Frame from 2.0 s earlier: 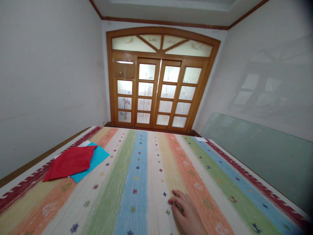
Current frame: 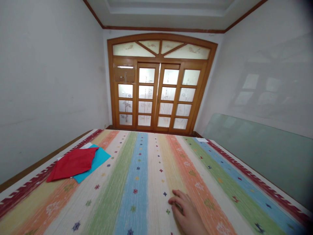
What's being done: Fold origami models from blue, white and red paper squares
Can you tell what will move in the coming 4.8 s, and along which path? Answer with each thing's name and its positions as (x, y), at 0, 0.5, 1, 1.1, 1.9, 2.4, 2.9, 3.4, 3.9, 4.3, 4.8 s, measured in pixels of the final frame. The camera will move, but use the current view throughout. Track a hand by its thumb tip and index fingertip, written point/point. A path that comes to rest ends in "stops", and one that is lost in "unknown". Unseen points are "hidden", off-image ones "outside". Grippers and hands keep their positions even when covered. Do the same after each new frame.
red paper square: (74, 163) (74, 163) (74, 163) (74, 163) (74, 163) (73, 164) (73, 163) (128, 179) (146, 207) (146, 204) (148, 200)

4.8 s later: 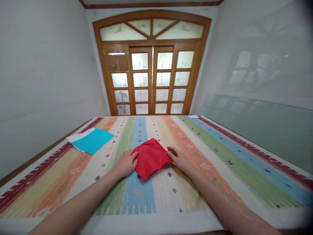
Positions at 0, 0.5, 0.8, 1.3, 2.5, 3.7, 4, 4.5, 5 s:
red paper square: (151, 157) (152, 174) (154, 178) (157, 173) (154, 178) (151, 179) (151, 180) (152, 180) (152, 182)
left hand: (137, 159)/(139, 152) (138, 166)/(145, 162) (151, 167)/(155, 162) (156, 180)/(159, 165) (153, 174)/(158, 170) (149, 168)/(154, 164) (150, 169)/(156, 167) (149, 169)/(155, 166) (147, 167)/(152, 162)
right hand: (168, 152)/(166, 148) (172, 147)/(167, 148) (167, 148)/(164, 148) (164, 155)/(163, 150) (163, 164)/(158, 155) (158, 179)/(150, 171) (158, 183)/(151, 174) (160, 177)/(155, 176) (163, 178)/(158, 171)

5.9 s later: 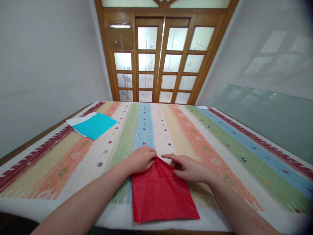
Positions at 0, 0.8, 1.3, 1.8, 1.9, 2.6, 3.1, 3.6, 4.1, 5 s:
red paper square: (162, 191) (163, 147) (167, 151) (167, 152) (166, 152) (164, 152) (178, 174) (159, 185) (161, 187) (159, 189)
left hand: (155, 161)/(156, 161) (151, 156)/(153, 157) (153, 158)/(154, 156) (157, 163)/(162, 164) (158, 164)/(162, 165) (161, 177)/(165, 165) (149, 162)/(158, 163) (147, 155)/(153, 158) (154, 159)/(156, 160) (152, 159)/(154, 158)
right hand: (176, 171)/(162, 157) (164, 165)/(156, 160) (174, 176)/(161, 172) (169, 163)/(169, 168) (168, 159)/(168, 165) (167, 158)/(168, 159) (173, 150)/(173, 150) (164, 167)/(162, 159) (168, 164)/(159, 156) (163, 169)/(160, 172)

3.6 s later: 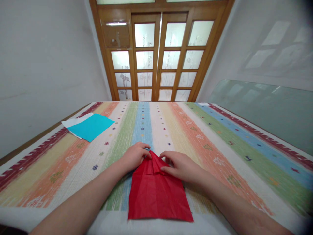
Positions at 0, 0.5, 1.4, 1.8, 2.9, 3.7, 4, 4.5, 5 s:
red paper square: (157, 188) (159, 191) (157, 193) (157, 193) (157, 194) (173, 172) (172, 172) (173, 172) (171, 161)
left hand: (145, 156)/(151, 159) (152, 161)/(154, 161) (150, 160)/(152, 159) (149, 160)/(151, 162) (149, 161)/(150, 161) (154, 167)/(158, 168) (154, 166)/(160, 169) (157, 170)/(161, 169) (158, 169)/(160, 170)
right hand: (163, 168)/(160, 160) (167, 165)/(157, 157) (161, 171)/(158, 174) (161, 177)/(156, 180) (162, 180)/(158, 178) (169, 160)/(162, 161) (170, 160)/(163, 159) (168, 162)/(163, 162) (170, 178)/(168, 178)

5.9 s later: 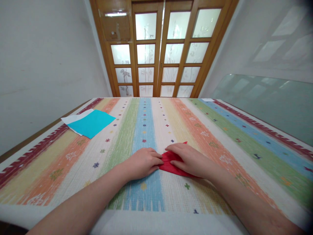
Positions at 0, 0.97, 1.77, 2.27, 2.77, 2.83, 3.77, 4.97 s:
red paper square: (175, 163) (176, 181) (178, 181) (180, 182) (182, 179) (182, 180) (185, 181) (185, 182)
left hand: (161, 167)/(165, 167) (153, 154)/(155, 152) (156, 159)/(158, 158) (156, 160)/(157, 160) (156, 161)/(157, 160) (156, 161)/(157, 161) (159, 168)/(161, 167) (159, 168)/(158, 166)
right hand: (173, 160)/(168, 157) (166, 167)/(161, 166) (168, 163)/(166, 163) (169, 163)/(165, 159) (170, 162)/(168, 163) stops

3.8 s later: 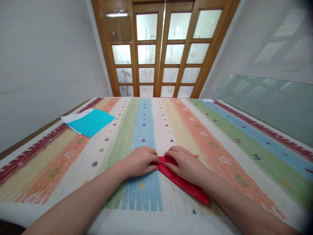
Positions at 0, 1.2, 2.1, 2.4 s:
red paper square: (183, 181) (183, 182) (183, 173) (184, 164)
left hand: (157, 167)/(159, 167) (158, 167)/(157, 165) (157, 166)/(157, 165) (156, 163)/(156, 162)

